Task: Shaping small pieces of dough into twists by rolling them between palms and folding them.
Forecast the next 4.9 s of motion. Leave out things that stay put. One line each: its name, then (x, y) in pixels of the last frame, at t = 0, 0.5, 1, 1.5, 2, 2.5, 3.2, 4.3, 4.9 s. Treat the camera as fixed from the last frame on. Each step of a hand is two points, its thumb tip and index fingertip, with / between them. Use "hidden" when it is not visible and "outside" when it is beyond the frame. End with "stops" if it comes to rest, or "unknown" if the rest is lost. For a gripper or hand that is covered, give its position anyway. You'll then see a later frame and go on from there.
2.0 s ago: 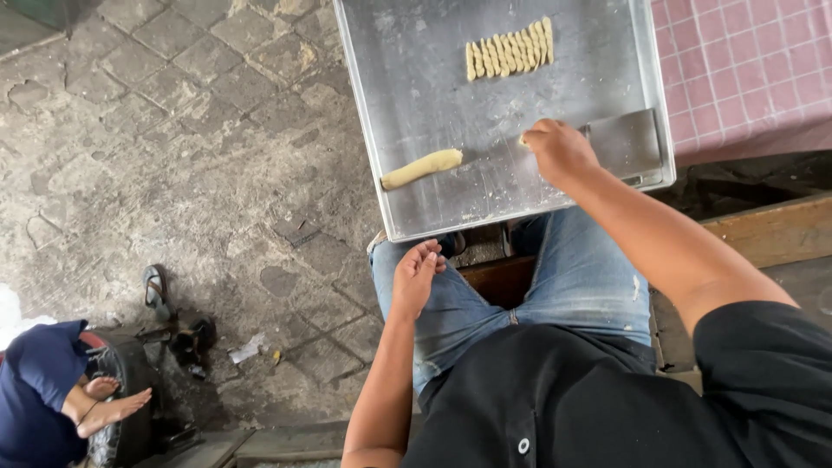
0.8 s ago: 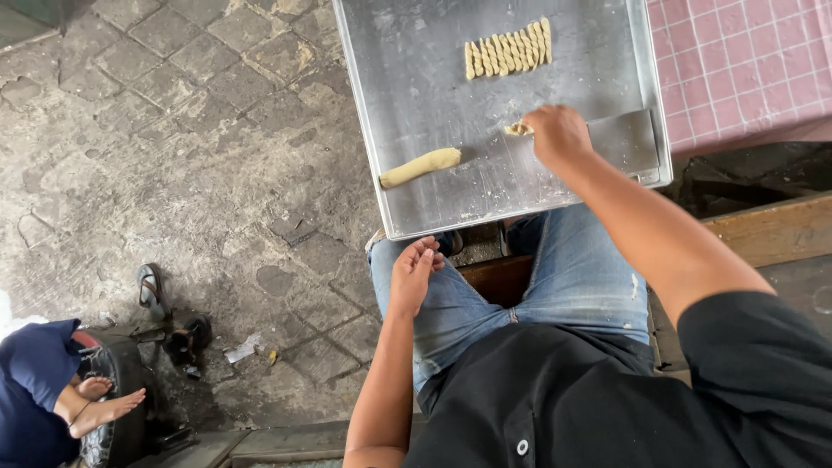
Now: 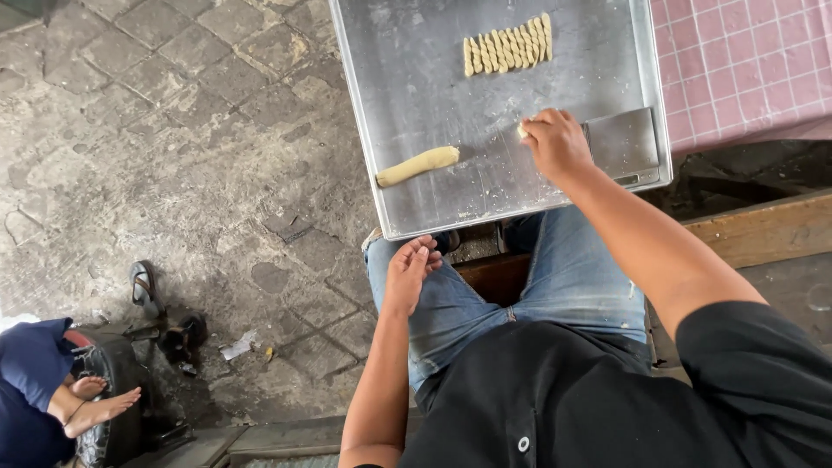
small lump of dough: (523, 130) (516, 118) (513, 124) (524, 120) (525, 118) (524, 126) (521, 125) (526, 110) (533, 131)
right hand: (527, 138)/(526, 125) (529, 119)/(533, 125) (517, 114)/(519, 118) (517, 136)/(523, 128) (523, 122)/(539, 111) (523, 126)/(528, 124) (532, 118)/(531, 129) (528, 110)/(532, 113) (539, 142)/(541, 132)

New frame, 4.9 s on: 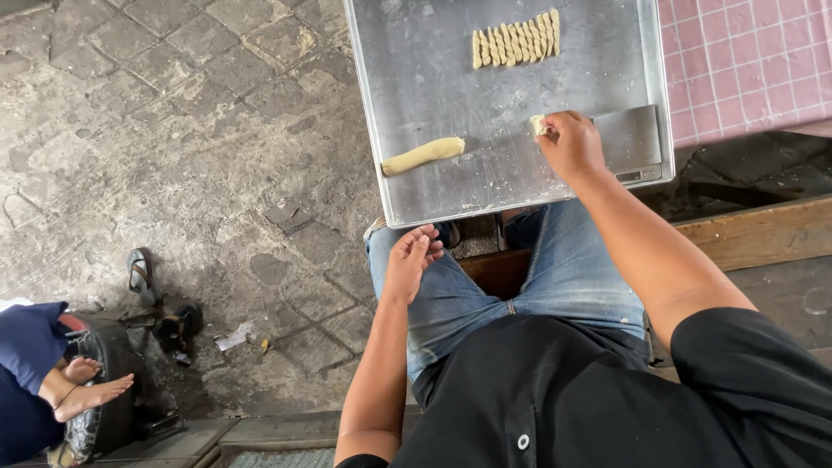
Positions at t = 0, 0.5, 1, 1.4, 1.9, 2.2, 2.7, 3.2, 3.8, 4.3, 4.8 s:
small lump of dough: (538, 125) (539, 123) (538, 125) (536, 123) (536, 123) (536, 123) (533, 124) (528, 122) stops
right hand: (544, 136)/(546, 125) (556, 135)/(542, 130) (550, 138)/(547, 128) (466, 139)/(461, 130) (456, 151)/(459, 133) (467, 160)/(481, 109) (544, 131)/(537, 123) (553, 119)/(531, 122) (533, 110)/(526, 122) (531, 111)/(532, 107) (527, 105)/(522, 109)

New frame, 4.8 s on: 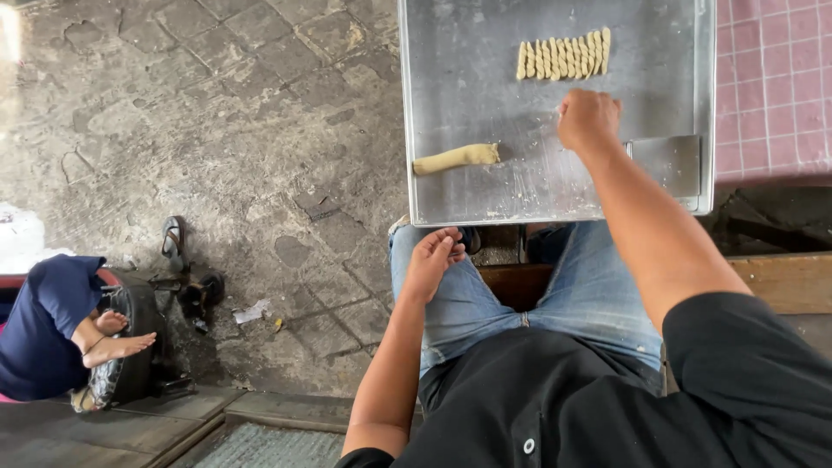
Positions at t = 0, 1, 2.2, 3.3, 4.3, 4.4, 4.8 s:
right hand: (568, 121)/(562, 125) (579, 141)/(579, 140) (587, 142)/(586, 140) (589, 131)/(586, 137) (572, 140)/(576, 129) (570, 134)/(577, 129) (591, 132)/(582, 137)

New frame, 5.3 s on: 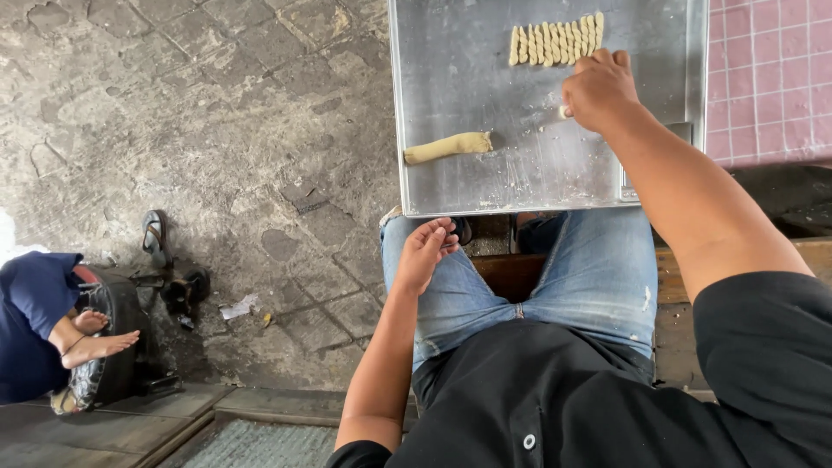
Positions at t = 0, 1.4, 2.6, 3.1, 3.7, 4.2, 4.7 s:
small lump of dough: (564, 112) (556, 138) (559, 148) (565, 149) (541, 124) (570, 161) (585, 131)
right hand: (567, 114)/(568, 105) (559, 142)/(557, 134) (556, 149)/(568, 147) (569, 159)/(568, 144) (545, 120)/(544, 125) (576, 160)/(575, 159) (592, 131)/(587, 140)

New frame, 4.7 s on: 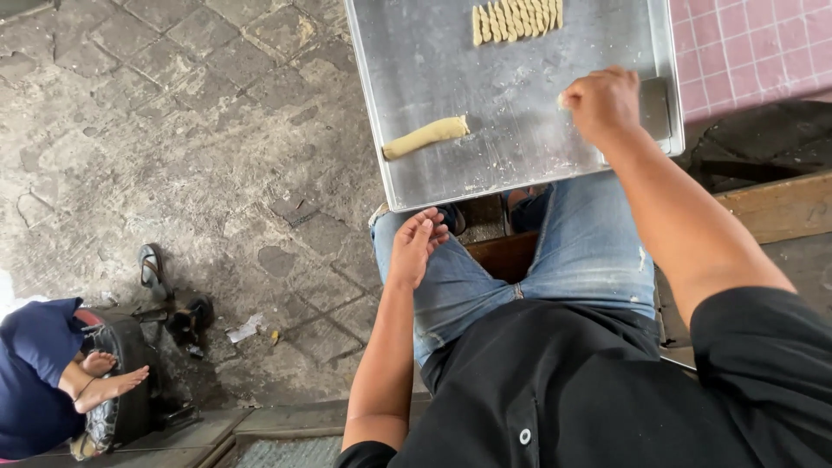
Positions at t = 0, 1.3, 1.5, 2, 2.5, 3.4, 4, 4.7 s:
small lump of dough: (563, 100) (493, 145) (532, 141) (503, 110) (530, 109) (599, 28) (627, 32) (628, 123)
right hand: (570, 99)/(566, 109) (507, 148)/(510, 157) (537, 141)/(538, 148) (511, 109)/(511, 113) (537, 105)/(540, 112) (605, 36)/(603, 35) (635, 33)/(624, 40) (633, 116)/(629, 124)

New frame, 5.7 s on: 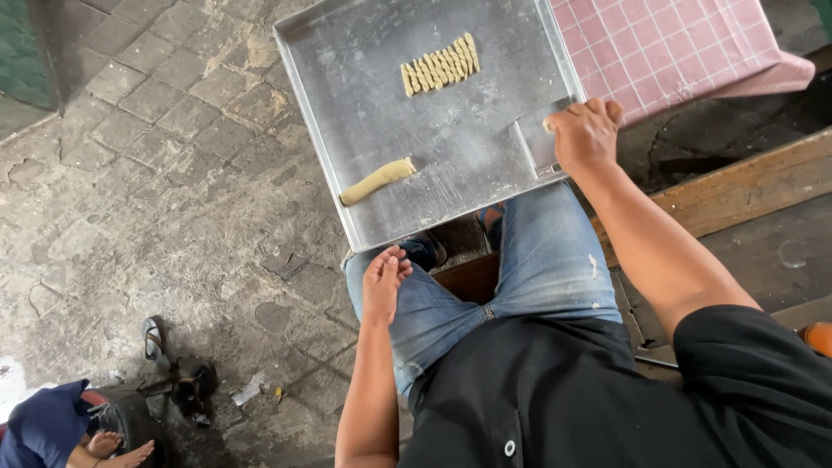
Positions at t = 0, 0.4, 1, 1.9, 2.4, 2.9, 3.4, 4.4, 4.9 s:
small lump of dough: (547, 125) (498, 205) (466, 221) (481, 226) (476, 226) (483, 225) (478, 217) (468, 213) (444, 215)
left hand: (392, 259)/(397, 248) (445, 261)/(445, 243) (459, 220)/(457, 215) (478, 227)/(483, 222) (464, 216)/(475, 216) (469, 223)/(471, 218) (475, 228)/(473, 222) (457, 208)/(468, 210) (441, 223)/(437, 201)
right hand: (553, 124)/(555, 128) (510, 194)/(505, 200) (471, 221)/(469, 217) (477, 230)/(478, 210) (473, 226)/(478, 220) (485, 229)/(482, 209) (476, 224)/(482, 213) (464, 233)/(468, 203) (476, 225)/(472, 216)

